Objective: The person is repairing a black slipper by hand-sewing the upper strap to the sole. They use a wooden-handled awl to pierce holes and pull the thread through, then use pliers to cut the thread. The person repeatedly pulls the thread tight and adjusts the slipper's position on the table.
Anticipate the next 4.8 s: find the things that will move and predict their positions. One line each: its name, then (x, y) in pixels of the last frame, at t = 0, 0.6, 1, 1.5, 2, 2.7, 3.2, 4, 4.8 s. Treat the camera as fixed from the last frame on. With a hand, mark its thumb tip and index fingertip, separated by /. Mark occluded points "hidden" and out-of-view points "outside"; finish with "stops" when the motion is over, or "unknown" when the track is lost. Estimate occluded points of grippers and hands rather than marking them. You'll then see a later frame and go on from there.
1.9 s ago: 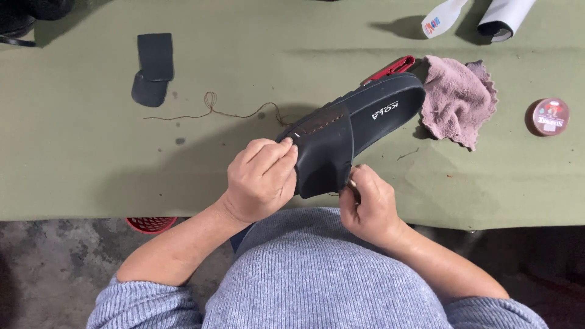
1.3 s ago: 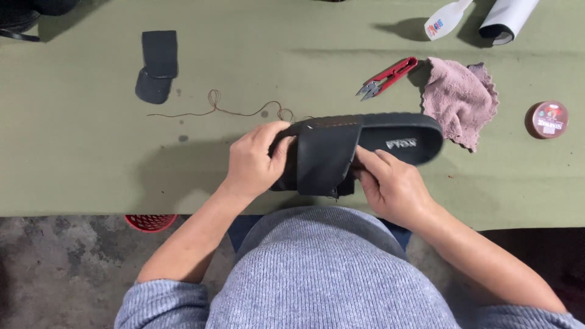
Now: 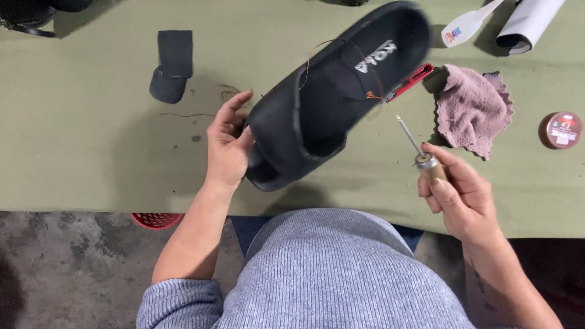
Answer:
black slipper: (331, 96) (336, 88) (315, 88) (332, 82) (333, 86) (355, 84) stops
wooden-handled awl: (426, 162) (457, 158) (357, 168) (355, 162) (347, 108) (356, 107) (357, 104) (358, 109) (350, 116)
left hand: (258, 124)/(251, 94) (264, 124)/(270, 91) (287, 133)/(263, 101) (307, 134)/(294, 106) (284, 68)/(285, 69) (302, 71)/(312, 62) (306, 72)/(319, 55) (309, 77)/(319, 63) (311, 98)/(307, 85)
right hand: (440, 180)/(429, 147) (447, 178)/(467, 147) (366, 185)/(367, 165) (357, 177)/(358, 158) (367, 134)/(360, 105) (370, 136)/(366, 114) (364, 132)/(369, 113) (367, 134)/(369, 115) (360, 137)/(359, 120)

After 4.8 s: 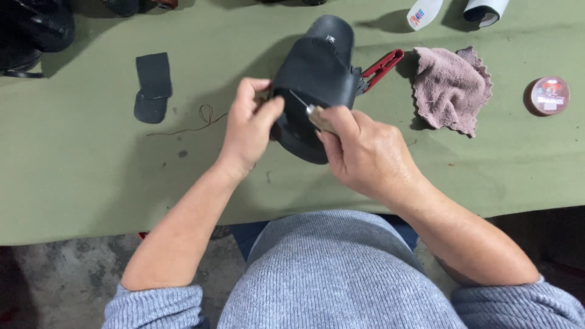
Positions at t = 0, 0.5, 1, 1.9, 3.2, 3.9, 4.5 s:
black slipper: (315, 82) (307, 97) (311, 99) (326, 116) (325, 113) (338, 111) (340, 113)
wooden-handled awl: (314, 113) (345, 154) (356, 153) (351, 174) (350, 169) (359, 170) (352, 170)
left hand: (279, 101)/(274, 89) (284, 150)/(281, 112) (286, 151)/(281, 107) (306, 177)/(301, 128) (320, 171)/(301, 113) (321, 164)/(307, 111) (326, 162)/(320, 111)
right hand: (327, 132)/(324, 116) (339, 160)/(352, 144) (359, 158)/(373, 145) (360, 184)/(364, 168) (358, 174)/(356, 162) (366, 174)/(367, 178) (359, 179)/(358, 166)

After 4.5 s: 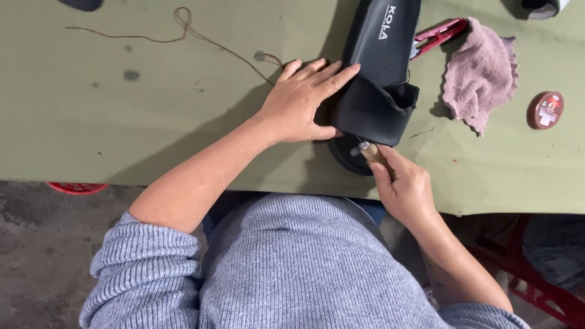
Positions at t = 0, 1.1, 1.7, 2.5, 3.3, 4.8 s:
brown thread: (215, 43) (215, 43) (215, 43) (236, 38) (231, 34) (236, 39)
left hand: (340, 135)/(356, 68) (330, 137)/(358, 68) (325, 122)/(347, 61) (317, 103)/(314, 105) (315, 91)/(319, 96) (384, 63)/(363, 64)
right hand: (376, 163)/(376, 147) (360, 157)/(376, 138) (367, 149)/(377, 126) (374, 149)/(379, 131) (371, 148)/(377, 132) (370, 157)/(382, 156)

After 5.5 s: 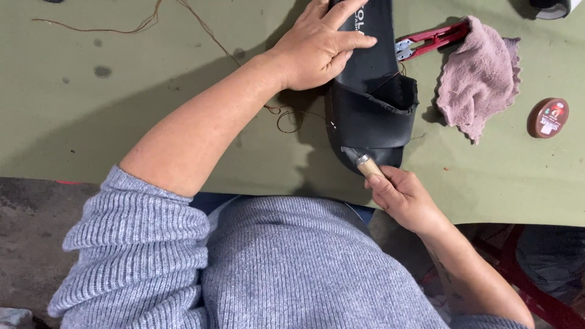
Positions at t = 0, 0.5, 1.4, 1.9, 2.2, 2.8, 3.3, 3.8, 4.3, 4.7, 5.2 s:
black slipper: (370, 82) (363, 86) (362, 86) (368, 88) (331, 95) (308, 152) (344, 127) (356, 115) (341, 120) (342, 117) (344, 124)
wooden-handled awl: (367, 164) (390, 179) (390, 109) (413, 87) (391, 53) (358, 144) (430, 184) (359, 200) (355, 197) (373, 192) (364, 178)
brown thread: (219, 44) (214, 35) (226, 42) (228, 39) outside stops
left hand: (347, 47)/(374, 47) (344, 49)/(372, 54) (306, 138)/(307, 132) (254, 132)/(253, 127) (272, 128)/(276, 78) (244, 121)/(255, 111) (254, 85)/(258, 82) (238, 90)/(236, 87) (233, 86)/(239, 87) (241, 87)/(248, 89) (252, 92)/(257, 86)
right hand: (371, 176)/(369, 191) (393, 197)/(412, 193) (377, 117)/(402, 133) (384, 101)/(402, 120) (355, 87)/(368, 93) (347, 169)/(346, 158) (408, 206)/(420, 175) (367, 229)/(377, 191) (365, 225)/(374, 190) (394, 222)/(399, 187) (390, 203)/(387, 167)

